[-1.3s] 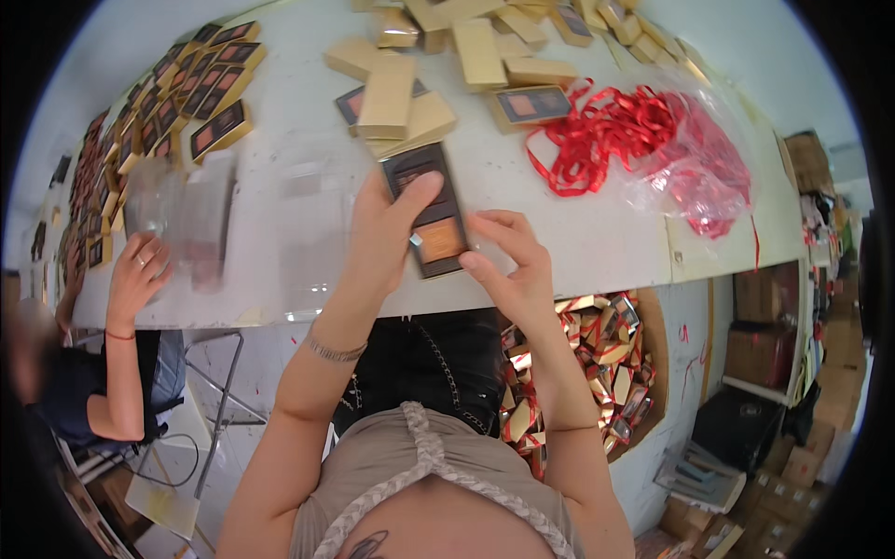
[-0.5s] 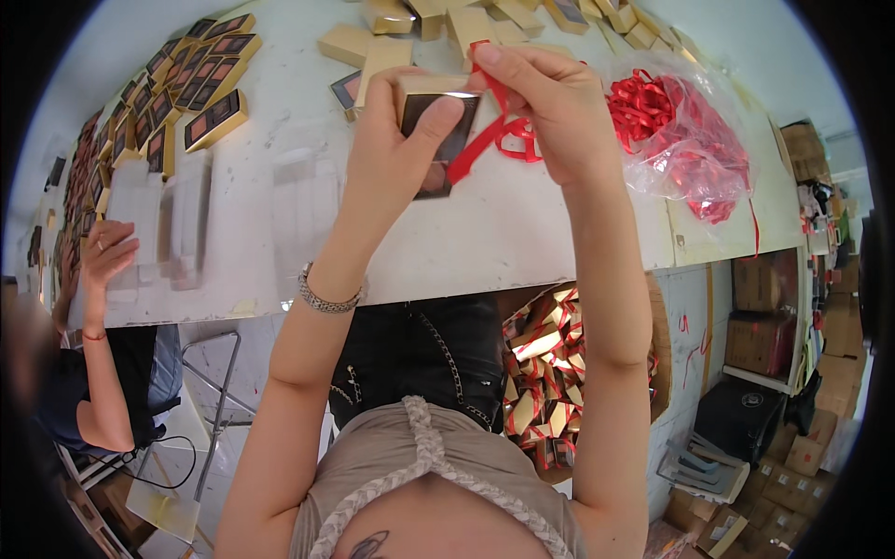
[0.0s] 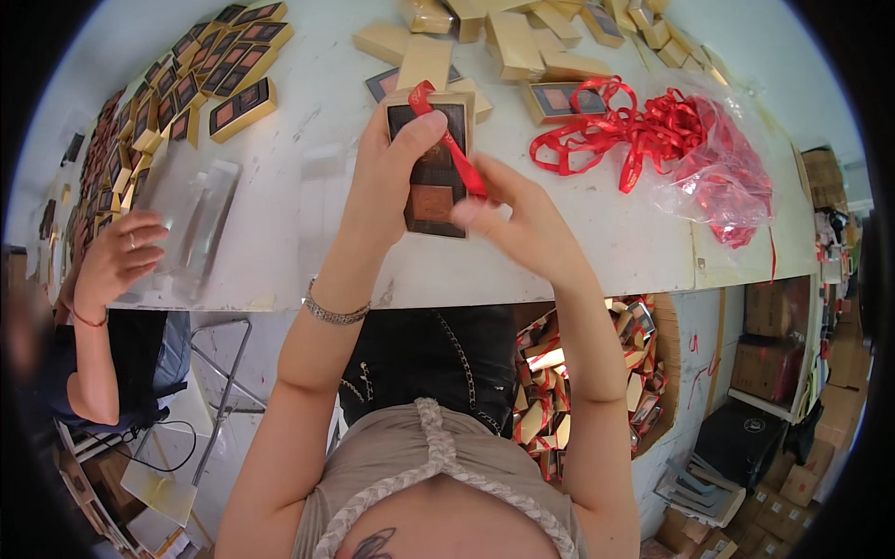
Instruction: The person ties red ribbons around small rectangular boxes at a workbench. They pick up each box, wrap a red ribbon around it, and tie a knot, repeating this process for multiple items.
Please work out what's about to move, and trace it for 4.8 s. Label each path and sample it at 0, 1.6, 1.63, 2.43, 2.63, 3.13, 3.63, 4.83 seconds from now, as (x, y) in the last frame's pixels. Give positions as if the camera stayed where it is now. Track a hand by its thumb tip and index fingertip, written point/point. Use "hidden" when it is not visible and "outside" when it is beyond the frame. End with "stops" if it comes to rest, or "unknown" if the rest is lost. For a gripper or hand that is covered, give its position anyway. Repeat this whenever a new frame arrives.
gold chocolate box: (439, 165) (412, 188) (412, 189) (443, 155) (448, 149) (608, 311) hidden hidden
gold chocolate box: (425, 63) (425, 63) (425, 63) (425, 63) (425, 63) (425, 63) (481, 171) (472, 159)
red ribbon loop: (453, 145) (437, 171) (439, 171) (474, 216) (478, 215) (614, 283) hidden hidden
left hand: (438, 120)/(439, 101) (408, 117)/(403, 92) (415, 127)/(404, 90) (434, 103)/(410, 106) (451, 107)/(391, 100) (487, 159)/(469, 102) (401, 158)/(470, 166) (503, 138)/(453, 94)
right hand: (458, 208)/(453, 169) (437, 275)/(446, 232) (438, 275)/(447, 232) (483, 223)/(467, 221) (499, 221)/(480, 218) (617, 326)/(625, 287) (571, 237)/(579, 185) (501, 108)/(496, 115)

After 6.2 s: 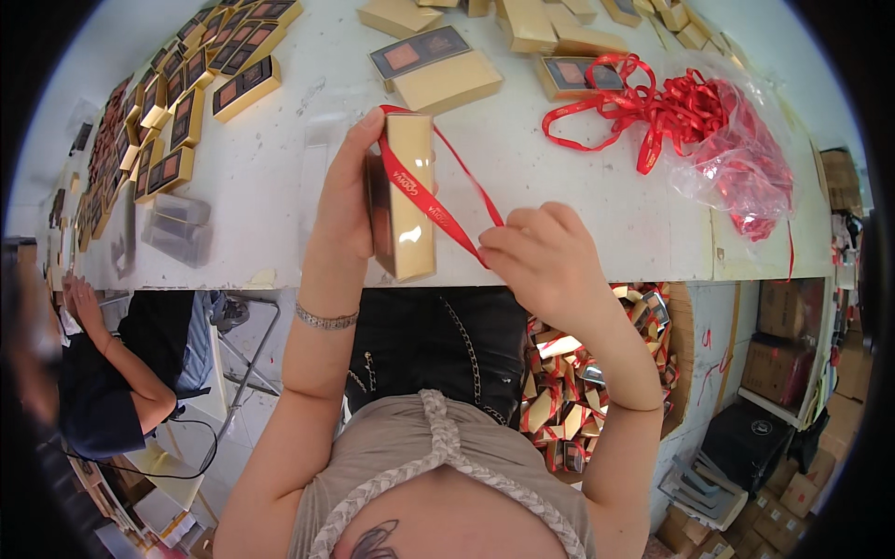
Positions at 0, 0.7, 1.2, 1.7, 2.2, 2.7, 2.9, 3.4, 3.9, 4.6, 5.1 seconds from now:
gold chocolate box: (404, 196) (396, 164) (408, 145) (413, 132) (506, 191) hidden hidden hidden hidden hidden hidden
gold chocolate box: (447, 82) (447, 82) (447, 82) (447, 82) (447, 82) (493, 111) (501, 166) (406, 180) (463, 223) (438, 170) (449, 133)
red ribbon loop: (431, 204) (408, 172) (424, 128) (451, 192) (518, 139) hidden hidden hidden hidden hidden hidden
red ribbon loop: hidden hidden hidden hidden hidden hidden hidden (578, 109) (523, 200) (444, 155) (471, 95)
left hand: (368, 110)/(414, 125) (338, 95)/(373, 83) (368, 77)/(401, 75) (368, 77)/(372, 85) (485, 123)/(457, 99) (441, 102)/(466, 106) (439, 148)/(474, 157) (382, 154)/(381, 130) (457, 165)/(460, 152) (395, 92)/(433, 91) (440, 72)/(439, 70)
right hand: (510, 261)/(500, 249) (427, 246)/(437, 190) (457, 233)/(450, 220) (466, 193)/(443, 192) (532, 244)/(558, 199) (646, 275)/(645, 248) (558, 180)/(573, 134) (516, 192)/(532, 151) (518, 167)/(506, 162) (461, 255)/(470, 219) (487, 219)/(483, 210)

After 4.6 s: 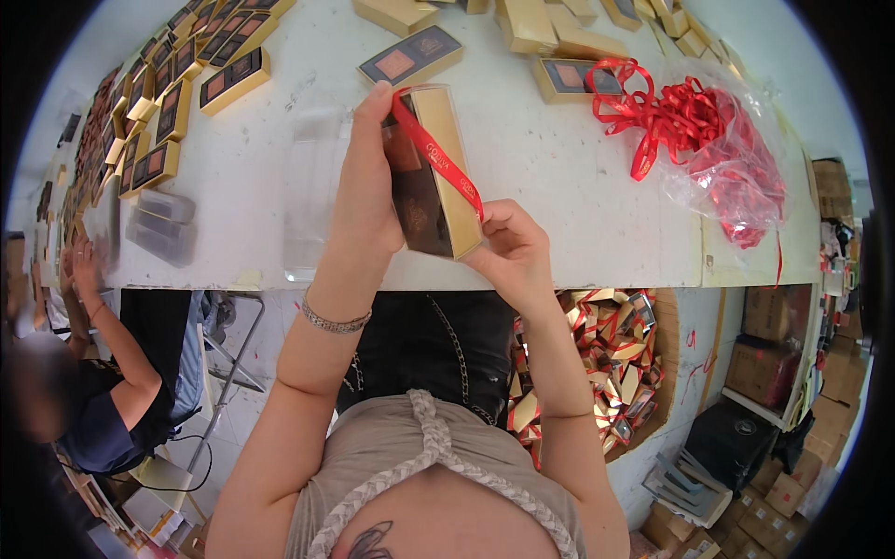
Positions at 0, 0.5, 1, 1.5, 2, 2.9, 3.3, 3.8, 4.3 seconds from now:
gold chocolate box: (431, 173) (446, 137) (453, 116) (618, 335) hidden hidden hidden hidden hidden
gold chocolate box: (411, 59) (411, 59) (411, 59) (409, 56) (521, 184) (476, 185) (438, 187) (426, 187) (429, 142)
red ribbon loop: (439, 159) (471, 99) (433, 64) (613, 306) hidden hidden hidden hidden hidden
red ribbon loop: hidden hidden hidden hidden hidden (503, 144) (456, 165) (437, 180) (450, 104)
left hand: (390, 92)/(428, 91) (439, 73)/(437, 70) (463, 82)/(386, 67) (425, 69)/(388, 32) (485, 169)/(478, 127) (520, 163)/(483, 125) (435, 123)/(445, 125) (379, 100)/(426, 118) (436, 101)/(446, 77)
right hand: (451, 259)/(462, 224) (480, 225)/(476, 215) (506, 189)/(491, 187) (658, 323)/(655, 292) (520, 233)/(548, 173) (504, 131)/(511, 131) (484, 227)/(495, 217) (462, 268)/(467, 237) (468, 232)/(466, 214)

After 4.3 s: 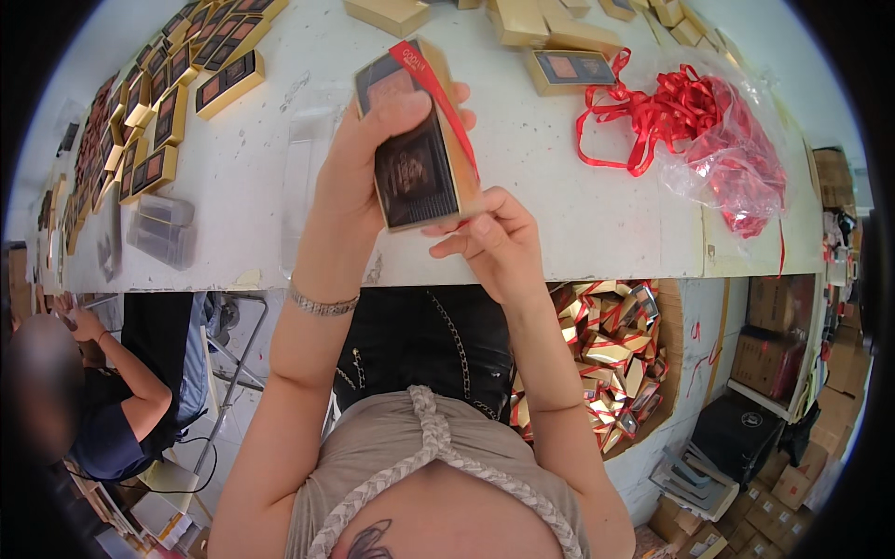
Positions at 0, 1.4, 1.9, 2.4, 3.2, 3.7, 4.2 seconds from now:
gold chocolate box: (417, 136) (414, 153) (426, 154) (501, 188) hidden hidden hidden
gold chocolate box: (571, 71) (571, 71) (571, 71) (571, 71) (499, 182) (465, 189) (462, 202)
red ribbon loop: (439, 98) (424, 106) (398, 93) (485, 125) hidden hidden hidden
red ribbon loop: hidden hidden hidden hidden (602, 140) (600, 105) (464, 189)
left hand: (423, 95)/(435, 71) (409, 114)/(397, 89) (437, 126)/(388, 101) (508, 178)/(505, 136) (479, 193)/(456, 163) (449, 146)/(451, 123) (429, 125)/(461, 118)
right hand: (463, 226)/(460, 208) (488, 199)/(465, 197) (461, 224)/(498, 158) (524, 247)/(554, 190) (503, 205)/(537, 154) (575, 118)/(590, 118) (496, 248)/(497, 239)

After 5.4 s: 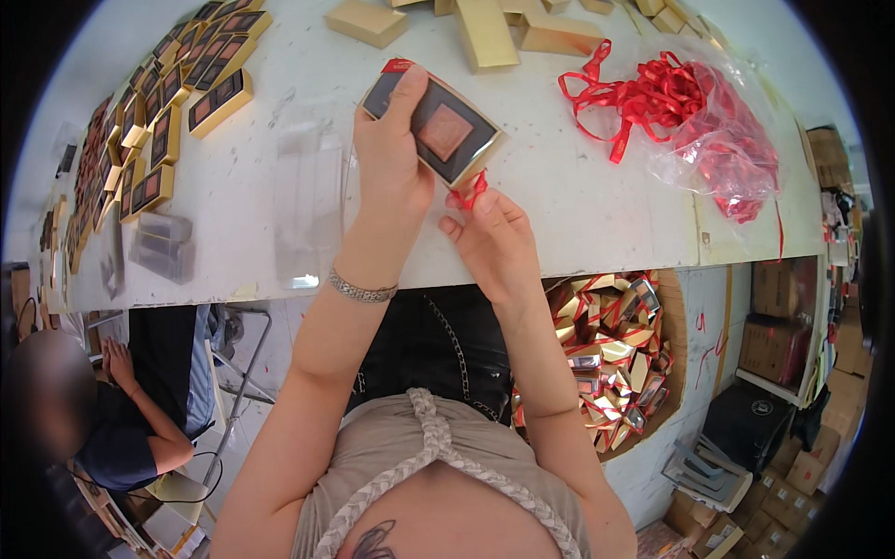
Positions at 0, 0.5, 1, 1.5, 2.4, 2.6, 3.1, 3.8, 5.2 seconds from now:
gold chocolate box: (432, 126) (434, 128) (429, 157) (601, 360) hidden hidden hidden hidden hidden
gold chocolate box: (485, 34) (485, 34) (485, 34) (487, 24) (457, 204) (446, 191) (442, 198) (429, 169) (418, 119)
red ribbon loop: (470, 190) (417, 68) (446, 111) hidden hidden hidden hidden hidden hidden
red ribbon loop: hidden hidden hidden hidden (590, 98) (572, 98) (584, 86) (423, 163) (433, 80)
left hand: (416, 75)/(413, 82) (441, 84)/(373, 74) (412, 101)/(426, 108) (528, 34)/(474, 10) (457, 170)/(455, 148) (440, 143)/(444, 123) (444, 133)/(457, 141) (388, 99)/(421, 89) (399, 68)/(414, 65)
right hand: (485, 198)/(465, 194) (519, 189)/(497, 186) (503, 189)/(486, 177) (689, 319)/(683, 301) (582, 116)/(593, 116) (553, 121)/(555, 115) (615, 77)/(579, 65) (466, 217)/(460, 210) (464, 189)/(455, 182)

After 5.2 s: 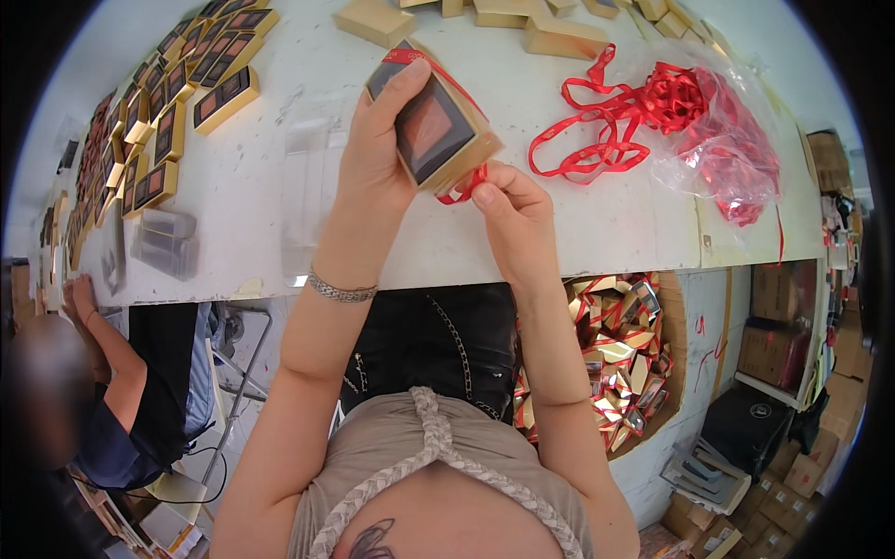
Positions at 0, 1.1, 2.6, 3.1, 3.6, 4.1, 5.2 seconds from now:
gold chocolate box: (432, 119) (419, 131) hidden hidden hidden hidden hidden
gold chocolate box: (373, 21) (373, 21) (428, 230) (403, 208) (424, 153) (347, 200) (388, 214)
red ribbon loop: (447, 81) (421, 86) hidden hidden hidden hidden hidden
red ribbon loop: (559, 140) (559, 140) (559, 140) (554, 138) (469, 153) (358, 142) (458, 152)
left hand: (415, 67)/(429, 65) (410, 90)/(396, 80) (421, 211)/(402, 122) (404, 159)/(408, 140) (484, 176)/(433, 112) (293, 143)/(344, 96) (335, 101)/(401, 129)
right hand: (475, 189)/(467, 182) (481, 174)/(469, 177) (469, 227)/(475, 197) (537, 162)/(549, 165) (455, 197)/(463, 188) (604, 157)/(601, 124) (539, 163)/(549, 151)

